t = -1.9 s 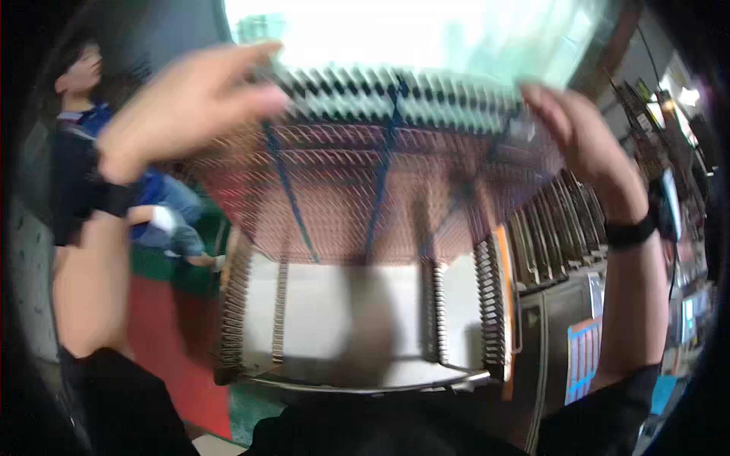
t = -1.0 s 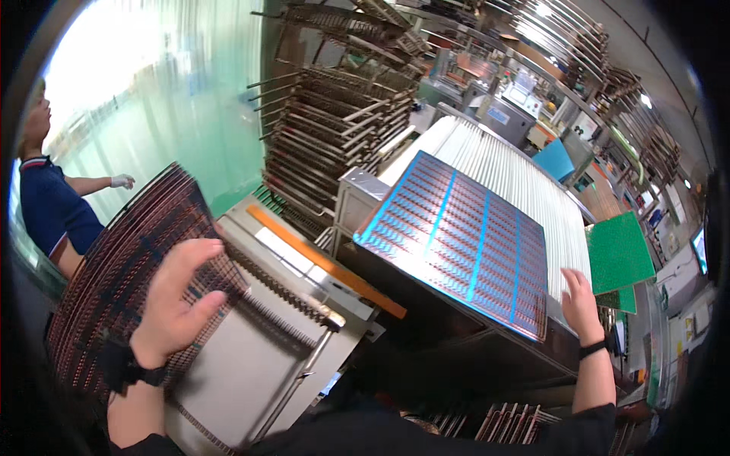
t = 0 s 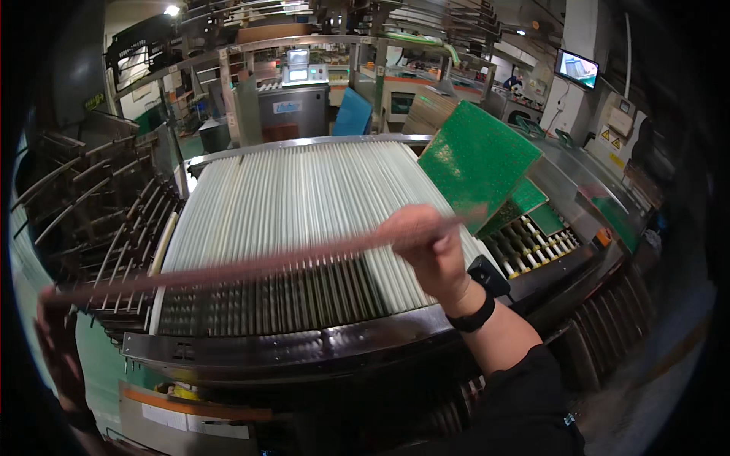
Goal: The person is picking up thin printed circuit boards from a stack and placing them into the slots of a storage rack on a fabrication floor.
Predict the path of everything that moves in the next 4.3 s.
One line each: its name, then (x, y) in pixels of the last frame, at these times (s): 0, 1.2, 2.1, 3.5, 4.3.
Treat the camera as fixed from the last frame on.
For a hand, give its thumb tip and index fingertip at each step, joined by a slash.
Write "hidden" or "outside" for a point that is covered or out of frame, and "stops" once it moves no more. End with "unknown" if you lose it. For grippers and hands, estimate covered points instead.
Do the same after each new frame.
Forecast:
copper circuit board with blue stripes: (257, 266) (213, 190) hidden hidden hidden
left hand: (39, 315)/(49, 289) (70, 305)/(70, 293) unknown
right hand: (400, 244)/(395, 229) (357, 206)/(341, 206) unknown

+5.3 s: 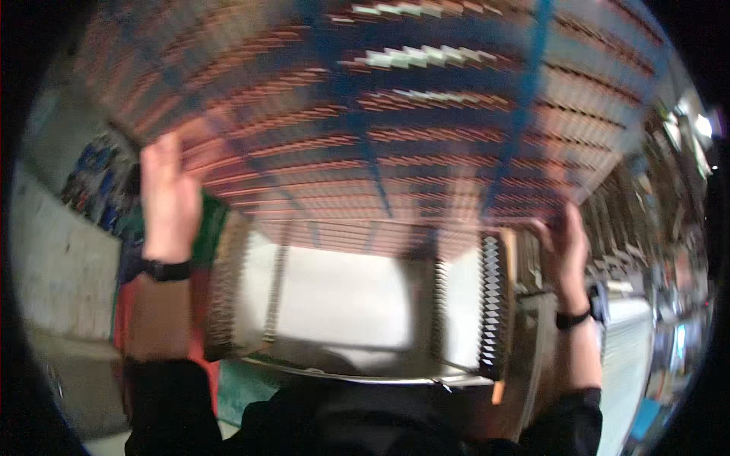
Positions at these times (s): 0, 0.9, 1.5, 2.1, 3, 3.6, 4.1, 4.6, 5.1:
copper circuit board with blue stripes: (371, 108) (386, 124) (378, 125) (377, 130) (382, 140) (356, 147) (372, 143) (369, 145) (356, 151)
left hand: (176, 143)/(184, 123) (179, 134)/(189, 124) (177, 134)/(189, 125) (169, 135)/(183, 117) (164, 148)/(173, 133) (164, 150)/(175, 131) (165, 157)/(174, 146) (166, 159)/(172, 153) (169, 177)/(164, 155)
right hand: (540, 223)/(552, 201) (532, 240)/(546, 223) (521, 238)/(529, 224) (535, 248)/(550, 233) (506, 251)/(529, 228) (516, 258)/(525, 238) (520, 253)/(531, 230) (521, 258)/(536, 242) (505, 259)/(518, 240)

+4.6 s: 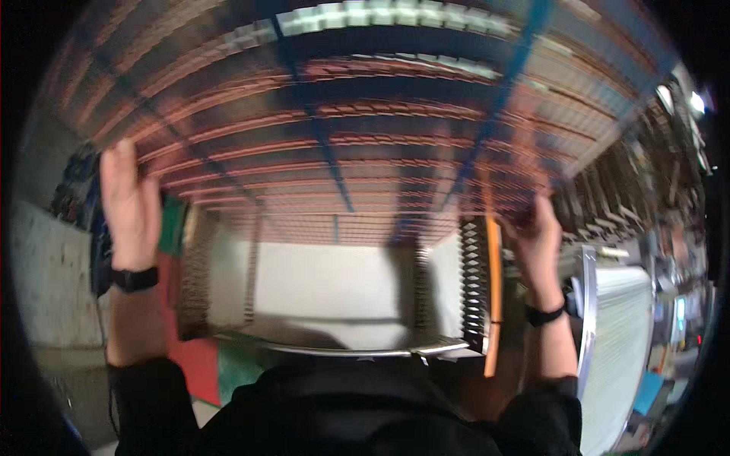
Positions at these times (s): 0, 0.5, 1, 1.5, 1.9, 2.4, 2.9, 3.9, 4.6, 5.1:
copper circuit board with blue stripes: (325, 108) (314, 117) (328, 116) (309, 131) (307, 135) (320, 157) (338, 204) (338, 204) (338, 204) hidden
left hand: (125, 148)/(131, 142) (131, 166)/(126, 146) (121, 153)/(129, 148) (104, 176)/(114, 161) (116, 178)/(116, 156) (123, 202)/(118, 178) (337, 344)/(340, 314) (399, 346)/(406, 338) (404, 333)/(405, 327) (407, 316)/(417, 300)
right hand: (501, 216)/(517, 199) (484, 219)/(496, 197) (512, 233)/(520, 212) (488, 222)/(494, 205) (504, 234)/(512, 230) (492, 235)/(496, 235) (474, 254)/(500, 213) (415, 354)/(421, 353) (409, 340)/(418, 351) outside

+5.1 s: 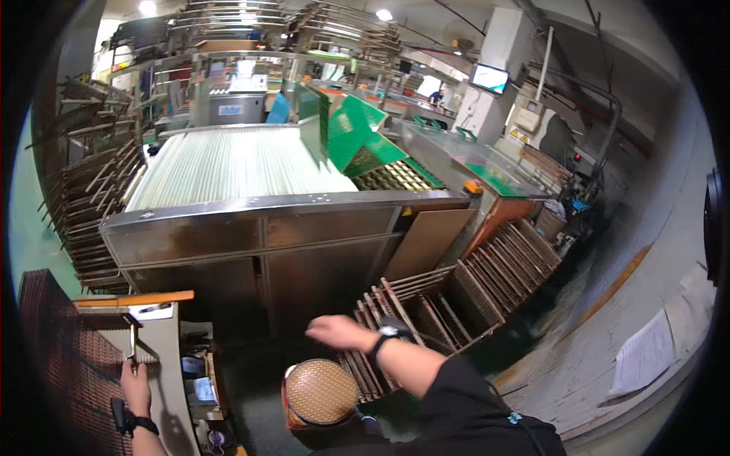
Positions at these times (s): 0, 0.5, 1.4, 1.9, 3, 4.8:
copper circuit board with blue stripes: hidden hidden (505, 179) (505, 179) (505, 179) (477, 178)
plain green board: (493, 179) (493, 179) (493, 179) (493, 179) (559, 195) (512, 180)
right hand: (317, 334)/(317, 331) (498, 256)/(493, 260) (534, 242)/(530, 244) (513, 199)/(507, 202) (582, 220)/(577, 217) (514, 197)/(505, 205)

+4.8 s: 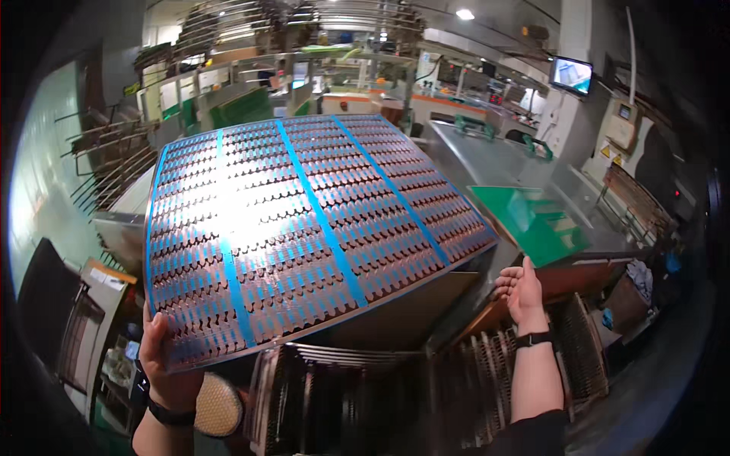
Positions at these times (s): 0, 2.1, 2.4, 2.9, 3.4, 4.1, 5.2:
copper circuit board with blue stripes: (306, 222) hidden hidden hidden (29, 291) (31, 290) hidden
right hand: (529, 258)/(506, 271) (56, 246)/(58, 227) (54, 221)/(54, 210) (63, 232)/(61, 230) (67, 258)/(68, 254) (77, 264)/(78, 259) (31, 217)/(26, 202)

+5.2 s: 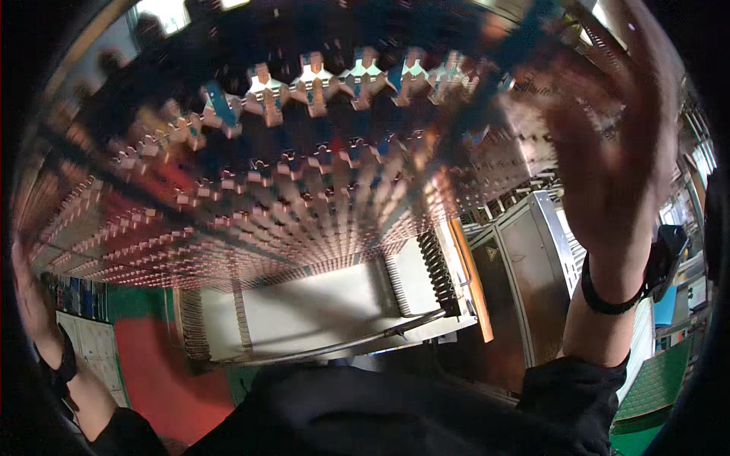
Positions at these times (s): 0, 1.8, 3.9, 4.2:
copper circuit board with blue stripes: (285, 160) hidden (289, 150) (323, 174)
right hand: (570, 99)/(599, 13) (405, 346)/(414, 338) (442, 220)/(448, 222) (459, 222)/(464, 208)

